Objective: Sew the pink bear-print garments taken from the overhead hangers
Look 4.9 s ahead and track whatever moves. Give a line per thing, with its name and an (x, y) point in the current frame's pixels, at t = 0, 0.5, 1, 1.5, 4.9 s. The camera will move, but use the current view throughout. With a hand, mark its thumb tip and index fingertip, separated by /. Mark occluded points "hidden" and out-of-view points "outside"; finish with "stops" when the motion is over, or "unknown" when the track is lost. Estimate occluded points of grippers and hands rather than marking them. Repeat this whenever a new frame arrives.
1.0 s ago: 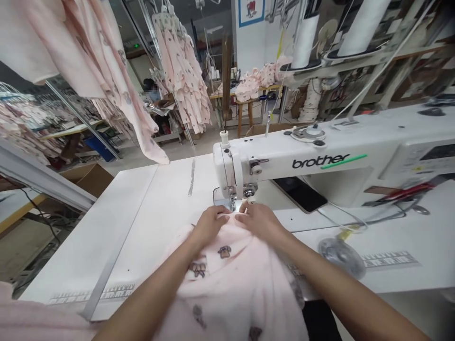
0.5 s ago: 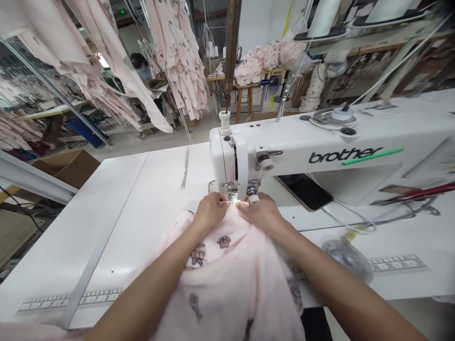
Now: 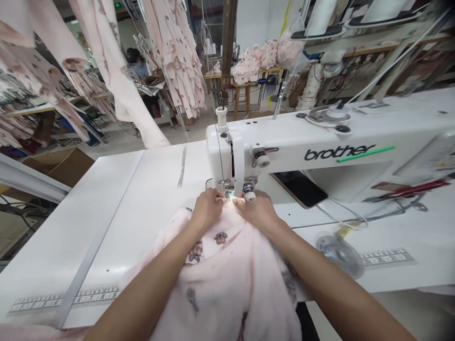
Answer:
pink bear-print fleece garment: (227, 273) (226, 271) (227, 269) (226, 265) outside

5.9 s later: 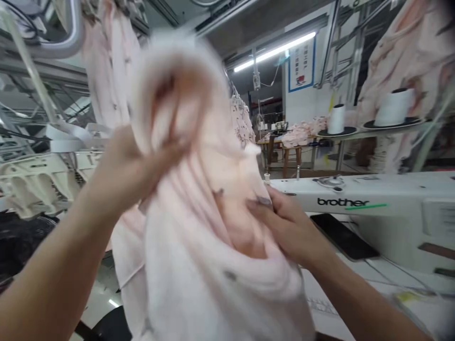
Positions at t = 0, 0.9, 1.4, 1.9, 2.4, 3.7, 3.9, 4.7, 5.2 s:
pink bear-print fleece garment: (213, 213) (259, 287) (267, 292) (254, 285) (268, 282) (270, 274) (273, 280) (272, 287) (273, 283)
left hand: (168, 142)/(160, 138) (264, 250)/(270, 258) (262, 260)/(274, 247) (255, 245)/(257, 234) (268, 239)/(268, 244) (265, 230)/(266, 231) (265, 230)/(266, 232) (266, 227)/(269, 225) (266, 226)/(267, 227)
right hand: (246, 199)/(242, 201) (275, 247)/(263, 239) (269, 251)/(275, 261) (267, 257)/(268, 252) (273, 240)/(275, 249) (280, 232)/(281, 238) (280, 232)/(281, 238) (283, 230)/(282, 236) (286, 225)/(282, 228)

